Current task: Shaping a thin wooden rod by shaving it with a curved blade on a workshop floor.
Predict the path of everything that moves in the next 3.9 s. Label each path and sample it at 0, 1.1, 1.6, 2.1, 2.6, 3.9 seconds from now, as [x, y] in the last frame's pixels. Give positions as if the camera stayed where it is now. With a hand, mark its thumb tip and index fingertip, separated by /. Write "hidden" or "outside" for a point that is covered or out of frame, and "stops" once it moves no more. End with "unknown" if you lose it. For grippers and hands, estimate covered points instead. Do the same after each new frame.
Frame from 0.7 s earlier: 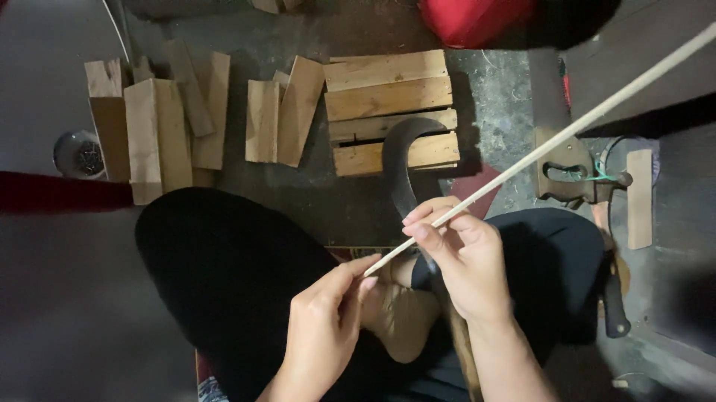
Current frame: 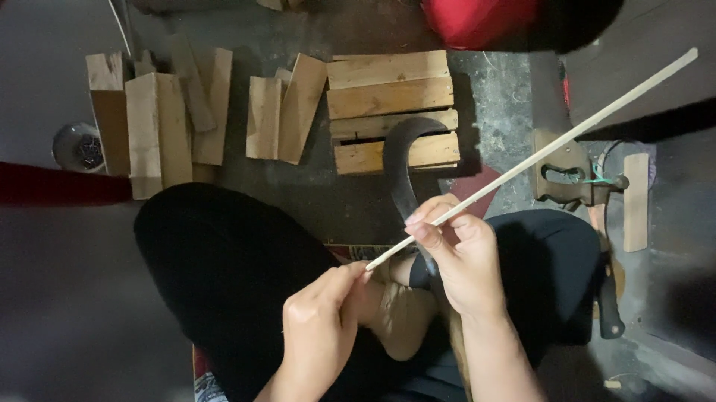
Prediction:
thin wooden rod: [528, 161] [454, 131] [486, 206] [472, 224] [484, 225] [375, 200]
curved sickle with wooden handle: [405, 203] [647, 271] [364, 274] [353, 287] [347, 288] [491, 215]
left hand: [359, 282]/[367, 269] [335, 266]/[347, 245] [350, 307]/[365, 285] [350, 319]/[364, 293] [349, 321]/[360, 292] [287, 292]/[286, 272]
right hand: [413, 231]/[416, 233] [579, 348]/[515, 312] [383, 338]/[409, 288] [379, 337]/[409, 296] [382, 344]/[411, 295] [485, 264]/[484, 259]

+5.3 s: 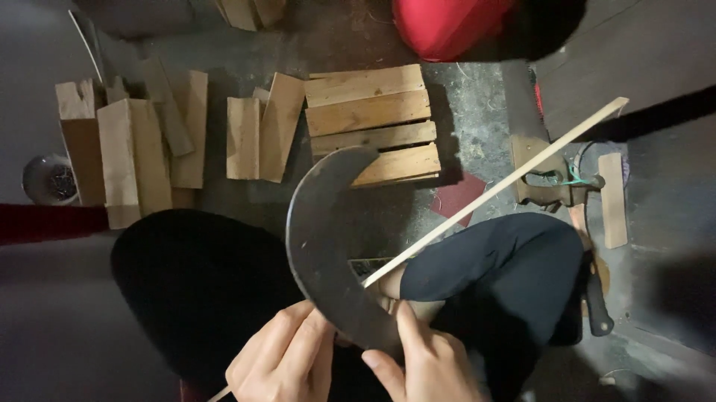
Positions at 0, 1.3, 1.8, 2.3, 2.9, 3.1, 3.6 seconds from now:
thin wooden rod: [436, 234] [311, 203] [281, 190] [316, 186] [341, 195] [349, 196] [343, 197]
curved sickle with wooden handle: [339, 296] [385, 203] [392, 211] [517, 193] [543, 131] [538, 131] [516, 136]
left hand: [324, 321]/[336, 300] [322, 265]/[343, 251] [322, 263]/[335, 248] [346, 265]/[354, 252] [357, 264]/[363, 251] [362, 265]/[369, 254] [359, 256]/[364, 246]
right hand: [382, 350]/[403, 302] [384, 225]/[403, 235] [415, 287]/[419, 240] [517, 251]/[538, 214] [546, 171]/[560, 139] [544, 170]/[555, 141] [467, 182]/[461, 179]

